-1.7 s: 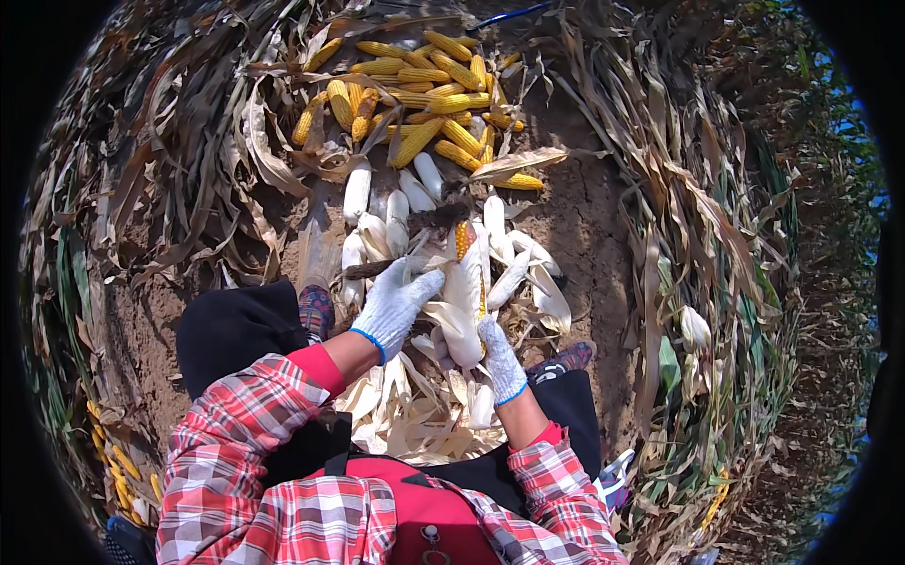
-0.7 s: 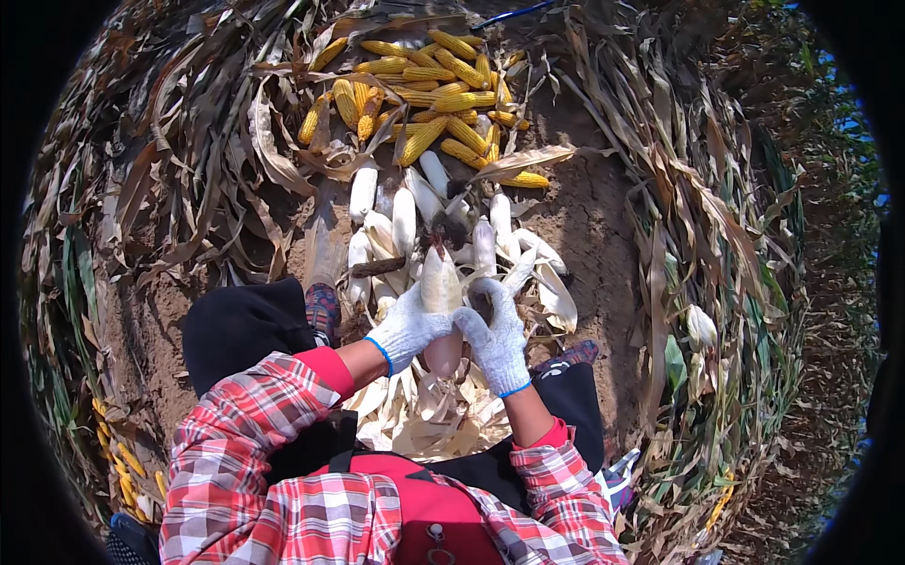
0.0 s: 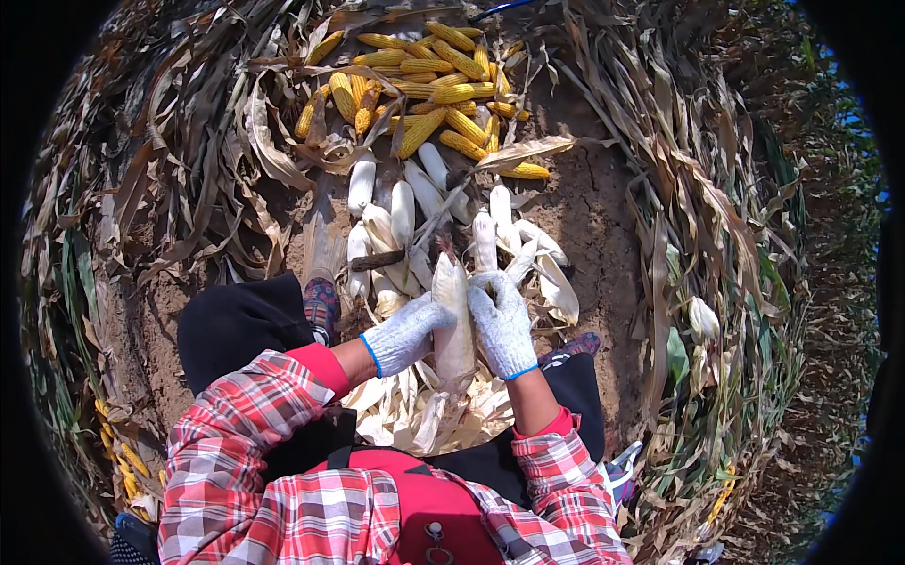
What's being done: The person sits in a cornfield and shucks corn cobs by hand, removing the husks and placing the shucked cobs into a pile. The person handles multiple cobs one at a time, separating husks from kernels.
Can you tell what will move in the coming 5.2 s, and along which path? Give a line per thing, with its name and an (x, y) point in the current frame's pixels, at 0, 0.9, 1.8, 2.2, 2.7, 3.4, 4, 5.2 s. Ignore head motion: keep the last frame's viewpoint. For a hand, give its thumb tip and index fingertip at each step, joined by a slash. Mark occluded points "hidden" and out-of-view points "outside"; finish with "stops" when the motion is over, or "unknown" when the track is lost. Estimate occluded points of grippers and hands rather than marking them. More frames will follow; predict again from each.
ear of corn: (451, 314) (407, 267) (444, 306) (444, 307) (444, 311) (433, 309) (434, 299) (442, 274)
left hand: (454, 316)/(467, 299) (408, 237)/(411, 234) (466, 318)/(463, 289) (470, 323)/(467, 289) (466, 324)/(464, 299) (437, 267)/(443, 270) (450, 258)/(449, 244) (468, 296)/(454, 268)
right hand: (473, 290)/(478, 285) (511, 282)/(509, 297) (474, 285)/(474, 279) (461, 295)/(471, 287) (463, 299)/(468, 295) (503, 276)/(496, 270) (472, 289)/(468, 275) (402, 358)/(399, 344)

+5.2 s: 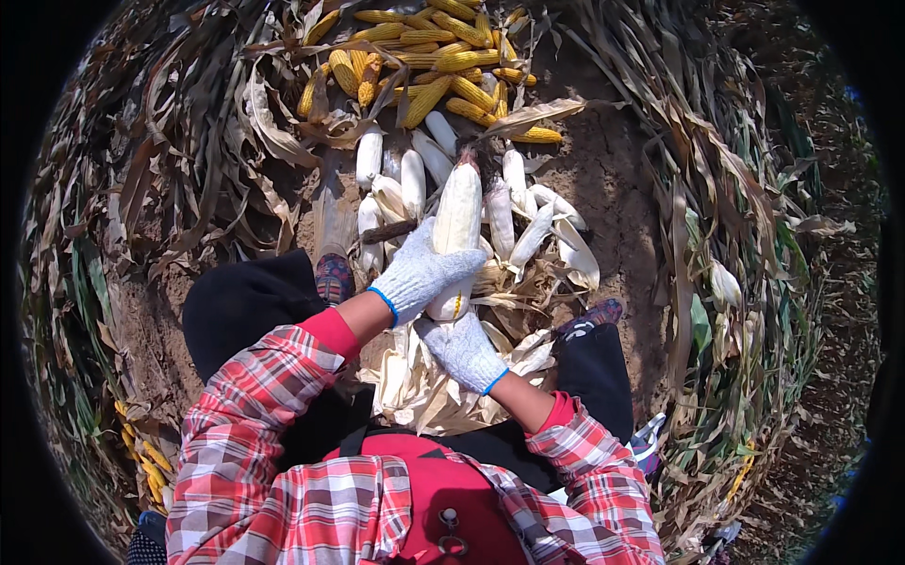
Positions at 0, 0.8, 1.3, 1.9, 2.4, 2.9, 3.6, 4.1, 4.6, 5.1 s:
ear of corn: (455, 237) (459, 255) (489, 273) (513, 281) (481, 339) (414, 326) (405, 312) (427, 316) (491, 258) (547, 225)
brown corn silk tuft: hidden hidden hidden (552, 209) (547, 256) (674, 329) hidden hidden hidden hidden
left hand: (484, 258)/(468, 231) (457, 253)/(458, 249) (444, 249)/(453, 252) (502, 327)/(496, 303) (466, 388)/(448, 325) (417, 371)/(407, 338) (406, 350)/(398, 326) (432, 356)/(422, 332) (473, 287)/(468, 276) (552, 253)/(553, 238)
right hand: (418, 328)/(414, 313) (499, 266)/(486, 253) (499, 263)/(490, 251) (580, 266)/(528, 234) (577, 260)/(561, 262) (693, 318)/(688, 320) (633, 387)/(637, 384) (661, 328)/(660, 317) (510, 241)/(503, 212) (568, 214)/(564, 191)

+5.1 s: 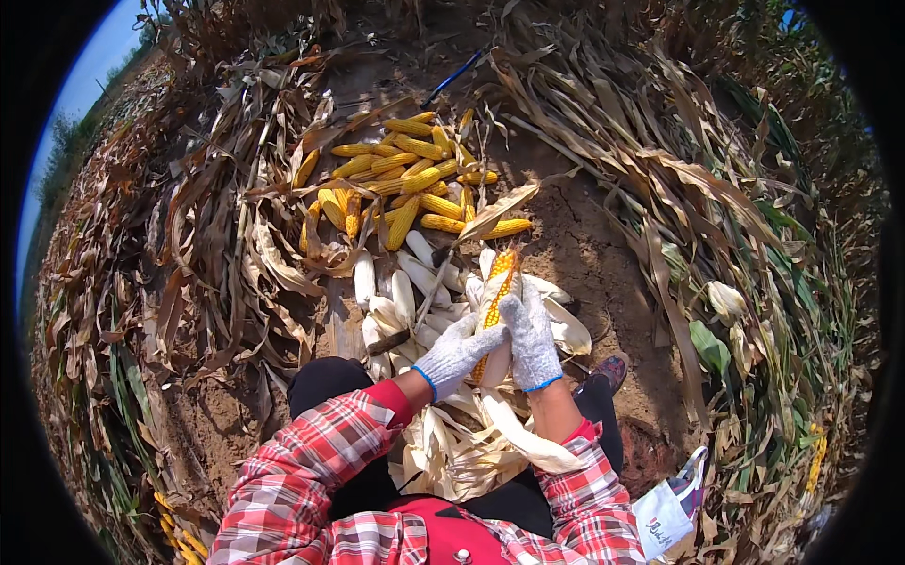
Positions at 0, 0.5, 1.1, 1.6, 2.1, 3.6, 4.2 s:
ear of corn: (495, 311) (485, 313) (492, 315) (486, 323) (487, 327) (488, 347) (477, 348)
left hand: (500, 333)/(507, 320) (506, 346)/(503, 322) (509, 345)/(503, 331) (508, 348)/(504, 329) (510, 351)/(506, 333) (490, 334)/(503, 330) (496, 342)/(496, 325)
right hand: (506, 297)/(508, 277) (499, 300)/(502, 280) (499, 298)/(504, 286) (503, 303)/(504, 302) (503, 304)/(510, 302) (509, 305)/(511, 303) (494, 315)/(497, 312)

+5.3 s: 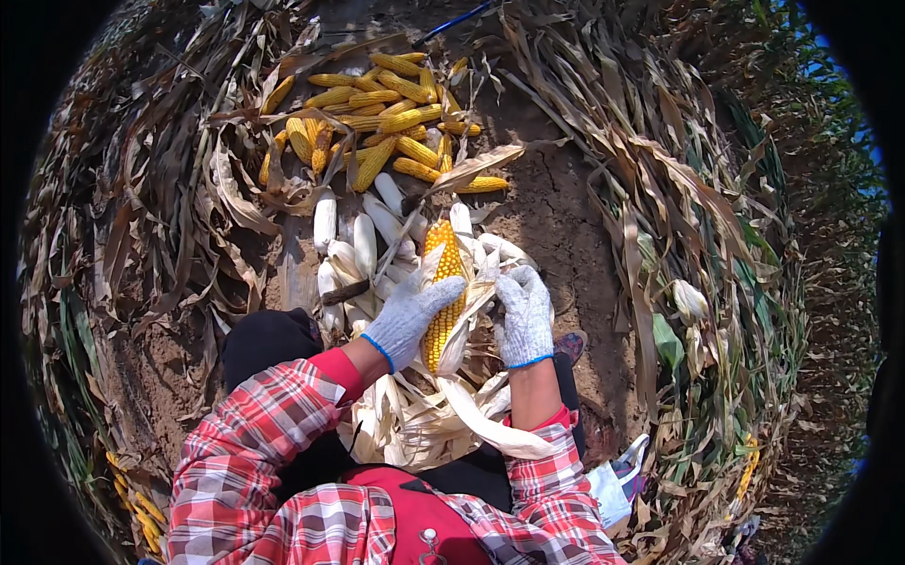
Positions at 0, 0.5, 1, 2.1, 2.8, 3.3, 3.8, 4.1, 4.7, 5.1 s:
ear of corn: (441, 297) (433, 299) (429, 284) (435, 272) (446, 308) (518, 287) (519, 283) (462, 294) (431, 299) (429, 301)
left hand: (459, 281)/(460, 269) (451, 281)/(451, 266) (430, 245)/(433, 247) (422, 257)/(432, 257) (441, 271)/(439, 271) (357, 219)/(375, 230) (433, 325)/(430, 338) (433, 283)/(453, 298) (418, 278)/(433, 282) (419, 281)/(432, 283)
right hand: (497, 277)/(500, 278) (463, 274)/(462, 271) (509, 260)/(497, 286) (427, 322)/(453, 285) (418, 333)/(414, 306) (538, 277)/(520, 273) (514, 283)/(529, 269) (452, 310)/(479, 279) (421, 330)/(452, 291) (420, 331)/(451, 292)

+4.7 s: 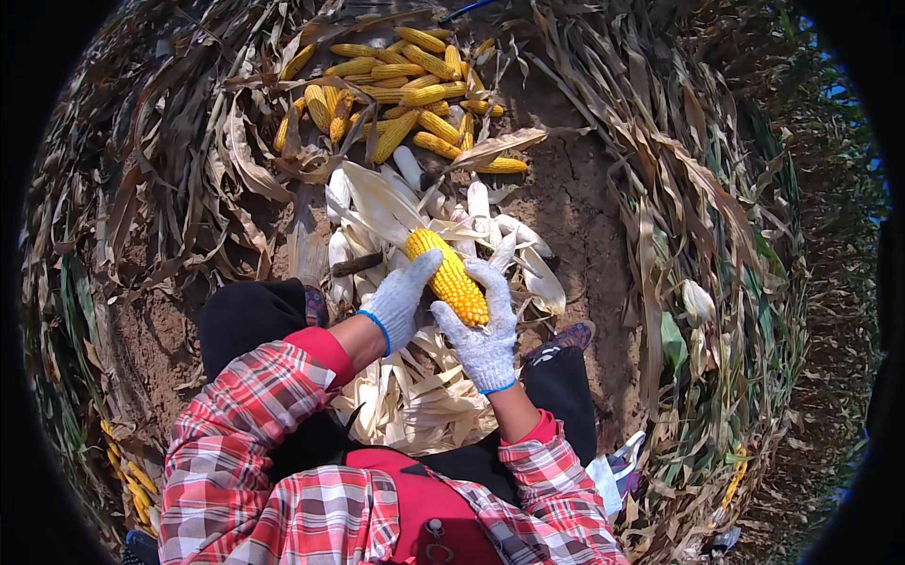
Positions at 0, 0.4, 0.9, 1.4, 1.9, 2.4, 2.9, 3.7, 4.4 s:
ear of corn: (448, 277) (447, 278) (441, 277) (459, 351) (430, 370) (428, 356) (452, 350) (446, 348) (448, 325)
pale corn husk bunch: hidden hidden hidden hidden hidden hidden (558, 258) (516, 254) (501, 251)
left hand: (437, 254)/(451, 260) (438, 257)/(450, 261) (445, 263)/(455, 266) (476, 364)/(478, 334) (469, 355)/(479, 340) (473, 365)/(480, 340) (492, 359)/(500, 320) (481, 306)/(467, 289) (452, 275)/(452, 278)
right hand: (437, 308)/(472, 269) (436, 309)/(470, 271) (459, 317)/(478, 258) (493, 279)/(499, 260) (454, 308)/(447, 287) (464, 284)/(461, 275) (522, 265)/(507, 272) (498, 274)/(493, 269) (496, 271)/(483, 276)

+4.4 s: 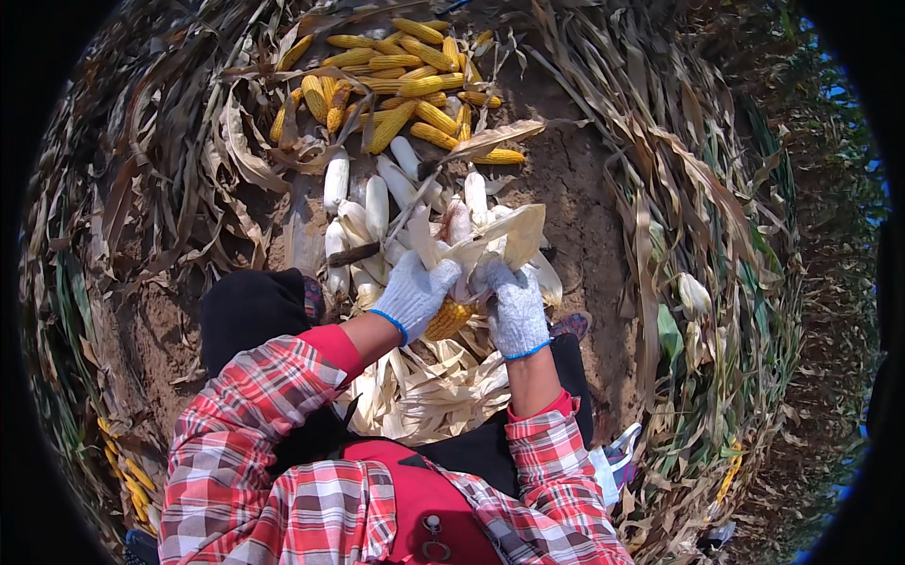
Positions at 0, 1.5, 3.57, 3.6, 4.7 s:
ear of corn: (447, 314) (476, 349) (416, 297) (417, 296) (442, 314)
pale corn husk bunch: (501, 240) (536, 243) hidden hidden hidden
pale corn husk leaves: hidden (392, 269) (432, 205) (435, 204) (539, 237)
left hand: (452, 263)/(451, 266) (476, 366)/(500, 350) (456, 296)/(441, 247) (455, 296)/(439, 244) (451, 331)/(459, 289)
right hand: (495, 260)/(482, 265) (601, 251)/(586, 300) (468, 356)/(476, 324) (466, 362)/(474, 330) (507, 250)/(484, 252)

